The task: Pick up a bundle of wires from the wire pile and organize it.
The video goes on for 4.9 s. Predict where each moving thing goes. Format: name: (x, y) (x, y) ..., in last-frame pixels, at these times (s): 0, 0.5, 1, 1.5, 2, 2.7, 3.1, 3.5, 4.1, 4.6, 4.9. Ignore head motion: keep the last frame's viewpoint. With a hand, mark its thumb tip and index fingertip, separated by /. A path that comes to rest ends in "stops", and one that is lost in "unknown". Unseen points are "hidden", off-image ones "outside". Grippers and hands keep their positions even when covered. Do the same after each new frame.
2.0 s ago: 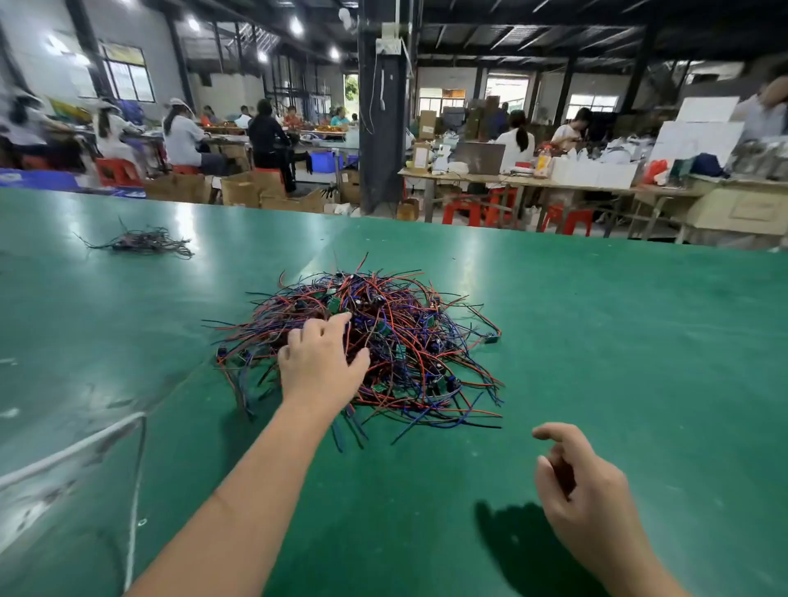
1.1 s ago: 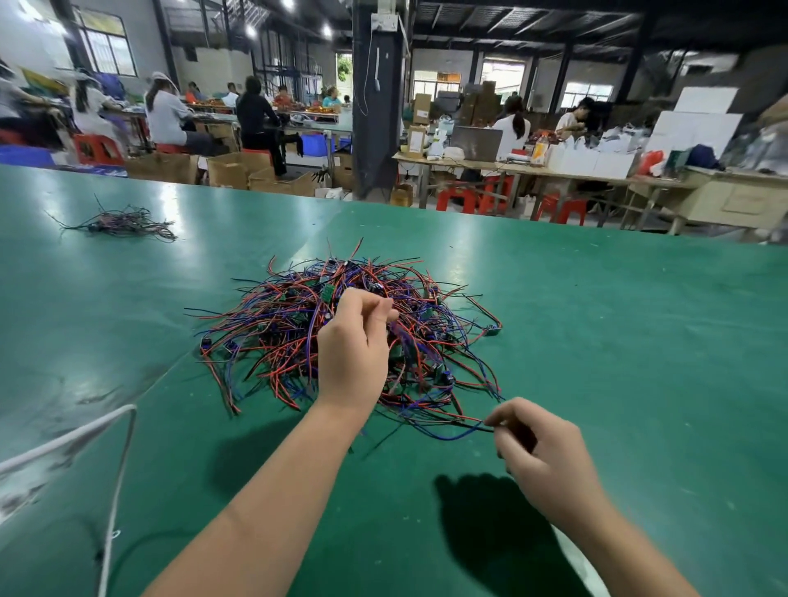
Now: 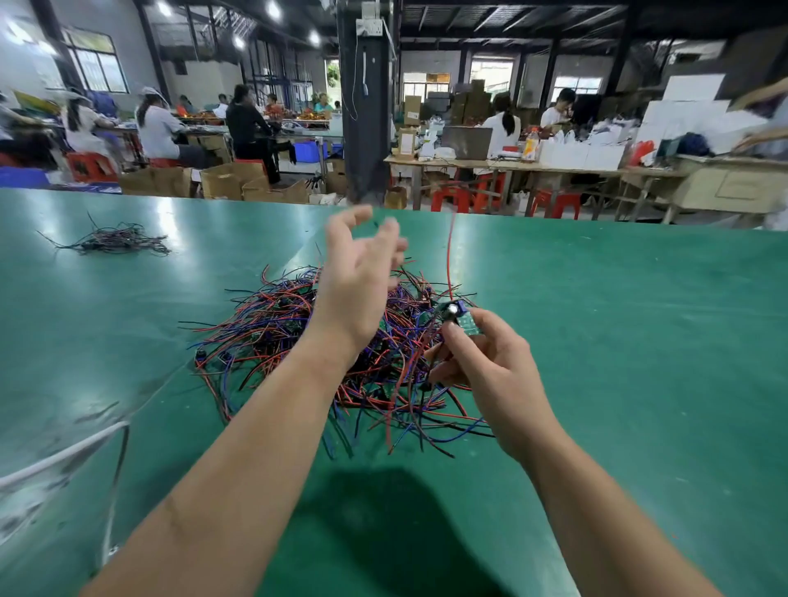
small circuit board with colored wires: (456, 316) (398, 311) (558, 375) (491, 419) (492, 431) (511, 487) (476, 385) (529, 404) (521, 492) (491, 433) (538, 411)
left hand: (393, 219)/(381, 213) (393, 318)/(401, 334) (404, 348)/(409, 335) (480, 410)/(498, 416) (494, 447)/(495, 448) (517, 483)/(518, 487) (464, 389)/(459, 384) (518, 444)/(510, 437) (528, 488)/(524, 497) (489, 428)/(487, 434) (461, 410)/(474, 407)
right hand: (441, 325)/(439, 325) (466, 359)/(465, 379) (556, 366)/(514, 369) (478, 399)/(461, 440) (477, 425)/(479, 426) (583, 370)/(564, 394) (469, 431)/(478, 400) (523, 391)/(517, 392) (542, 392)/(547, 402) (493, 416)/(500, 403) (526, 412)/(526, 398)

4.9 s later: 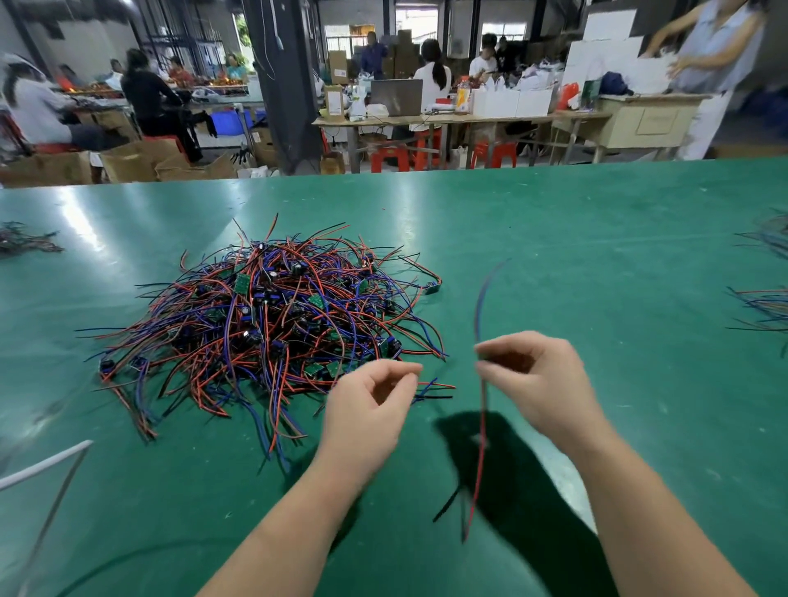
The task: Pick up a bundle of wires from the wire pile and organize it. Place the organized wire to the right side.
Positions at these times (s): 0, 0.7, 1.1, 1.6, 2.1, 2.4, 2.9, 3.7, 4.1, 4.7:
small circuit board with colored wires: (484, 367) (550, 364) (592, 363) stops
small circuit board with colored wires: hidden hidden hidden (400, 374) (428, 382) (405, 352) (485, 325) (440, 388) (415, 393) (419, 395)
small circuit board with colored wires: hidden hidden hidden hidden (412, 370) (388, 350) (370, 333) hidden hidden hidden
left hand: (408, 377)/(421, 372) (366, 384)/(375, 342) (382, 385)/(388, 383) (468, 413)/(495, 398) (403, 391)/(415, 353) (392, 366)/(386, 346) (381, 338)/(370, 331) (446, 377)/(449, 397) (410, 377)/(408, 371) (401, 386)/(413, 352)
right hand: (476, 368)/(473, 353) (539, 359)/(543, 336) (441, 392)/(431, 384) (418, 388)/(406, 359) (443, 360)/(419, 359) (424, 390)/(428, 351) (471, 346)/(484, 345) (428, 377)/(418, 358) (412, 410)/(409, 375) (416, 399)/(411, 382)

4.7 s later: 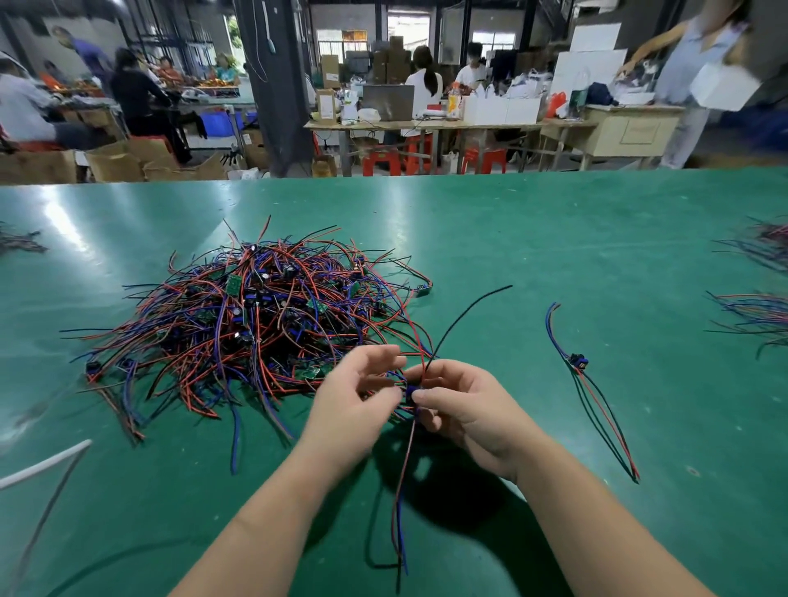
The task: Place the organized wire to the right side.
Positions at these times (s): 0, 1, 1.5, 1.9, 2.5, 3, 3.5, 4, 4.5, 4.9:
small circuit board with colored wires: (410, 394) (442, 426) (435, 376) (441, 400) (411, 390) (572, 367) (589, 362) stops
small circuit board with colored wires: hidden hidden hidden hidden hidden hidden (374, 384) (450, 346) (446, 355) (391, 361)
left hand: (392, 387)/(404, 353) (450, 415)/(464, 408) (450, 398)/(426, 388) (449, 416)/(441, 411) (407, 367)/(411, 384) (411, 408)/(407, 375) (399, 362)/(397, 359) (378, 354)/(395, 336) (413, 371)/(423, 352) (401, 360)/(410, 358)
right hand: (407, 399)/(402, 382) (507, 330)/(484, 332) (438, 363)/(436, 365) (433, 372)/(439, 386) (400, 410)/(401, 375) (575, 374)/(555, 367) (458, 381)/(447, 355) (435, 361)/(432, 347) (453, 347)/(434, 340) (420, 394)/(402, 368)

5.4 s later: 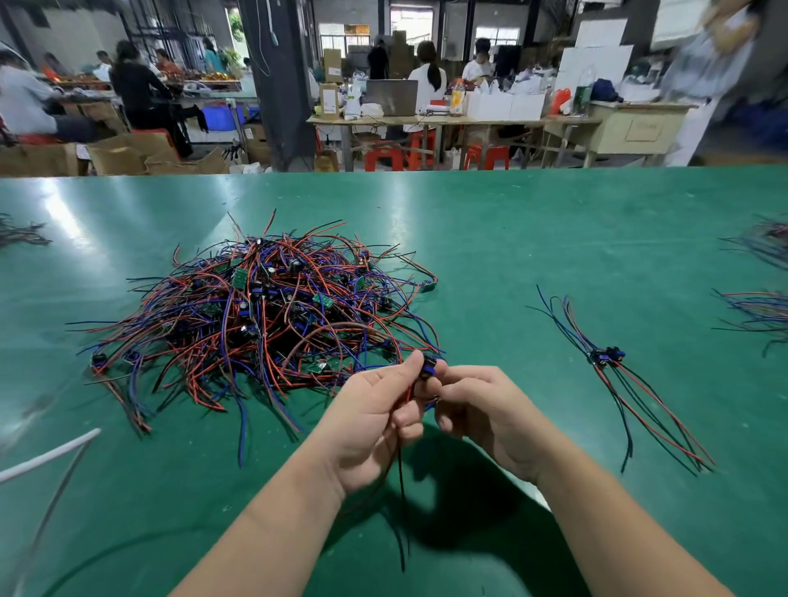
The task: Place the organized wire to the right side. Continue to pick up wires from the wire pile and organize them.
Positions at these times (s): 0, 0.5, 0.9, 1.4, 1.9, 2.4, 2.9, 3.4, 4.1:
small circuit board with colored wires: (426, 367) (430, 396) (449, 412) (450, 417) (418, 366) (409, 345) (448, 377) (439, 392) (446, 399)
left hand: (422, 355)/(446, 370) (437, 384)/(434, 405) (453, 402)/(443, 427) (457, 407)/(458, 438) (414, 363)/(447, 373) (412, 352)/(405, 343) (446, 377)/(455, 392) (466, 412)/(446, 405) (458, 396)/(457, 407)
right hand: (433, 391)/(417, 395) (427, 385)/(408, 372) (444, 398)/(454, 392) (497, 328)/(517, 343) (455, 385)/(457, 372) (446, 362)/(425, 356) (458, 374)/(449, 337) (440, 370)/(440, 372) (451, 365)/(458, 371)

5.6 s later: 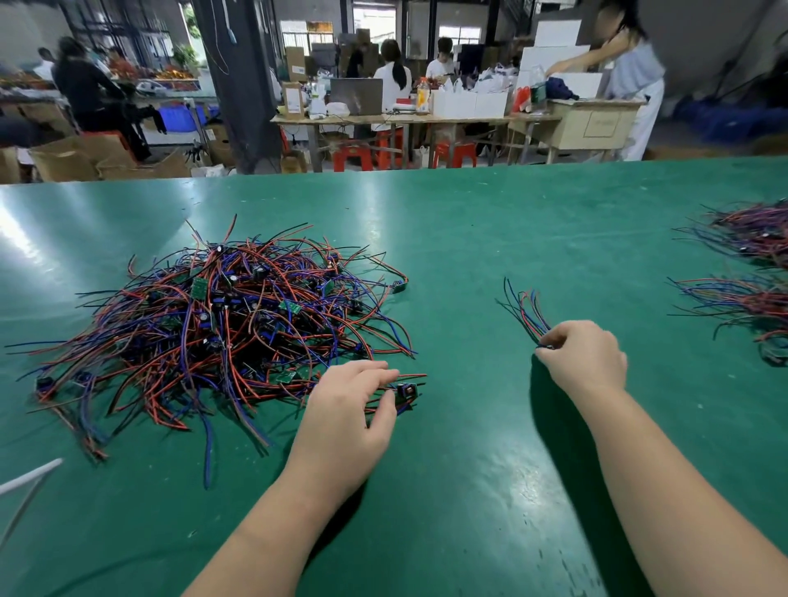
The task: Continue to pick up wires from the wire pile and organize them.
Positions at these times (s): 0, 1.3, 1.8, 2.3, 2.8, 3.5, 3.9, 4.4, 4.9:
small circuit board with colored wires: (405, 394) (429, 347) (430, 356) (406, 366) (375, 370) (403, 420) (413, 427) (434, 458) (413, 379)
left hand: (389, 391)/(395, 367) (411, 382)/(416, 396) (404, 399)/(413, 362) (405, 378)/(405, 366) (362, 347)/(369, 360) (416, 374)/(438, 398) (430, 408)/(435, 423) (454, 468)/(444, 460) (405, 374)/(413, 382)
right hand: (548, 350)/(540, 345) (429, 358)/(448, 338) (429, 368)/(437, 348) (416, 383)/(413, 365) (393, 410)/(403, 389) (415, 385)/(402, 388) (427, 378)/(426, 377) (492, 330)/(496, 343) (420, 407)/(425, 382)

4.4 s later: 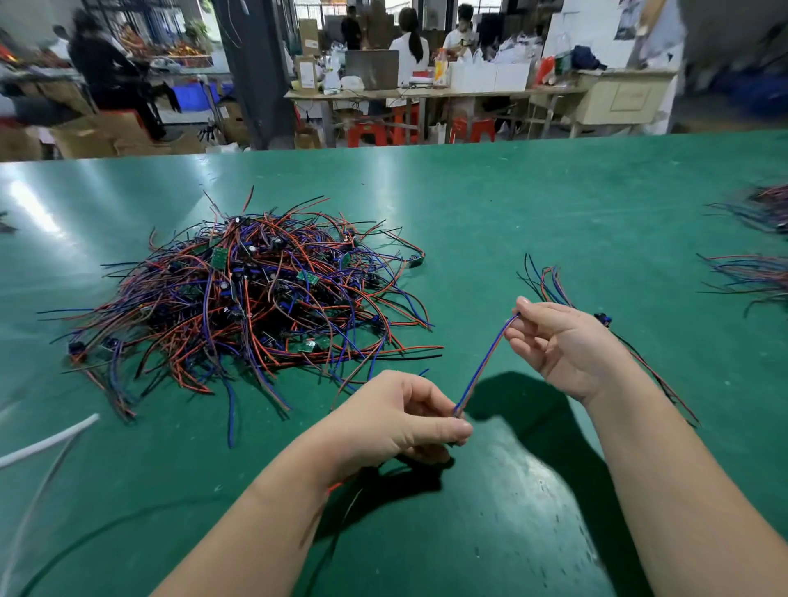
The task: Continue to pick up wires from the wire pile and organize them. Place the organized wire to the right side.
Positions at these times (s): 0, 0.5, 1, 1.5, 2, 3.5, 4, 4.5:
small circuit board with colored wires: (453, 422) (435, 341) (479, 319) (443, 376) (416, 372) (540, 324) stops
left hand: (472, 433)/(463, 426) (425, 339)/(433, 347) (464, 388)/(475, 370) (456, 380)/(456, 393) (430, 358)/(431, 375) (374, 360)/(361, 355) (392, 323)/(402, 331) (432, 362)/(438, 380)
right hand: (513, 301)/(517, 314) (439, 374)/(444, 350) (477, 305)/(472, 308) (480, 309)/(476, 320) (499, 288)/(492, 305) (540, 326)/(537, 322) (437, 342)/(424, 313) (500, 294)/(487, 277)

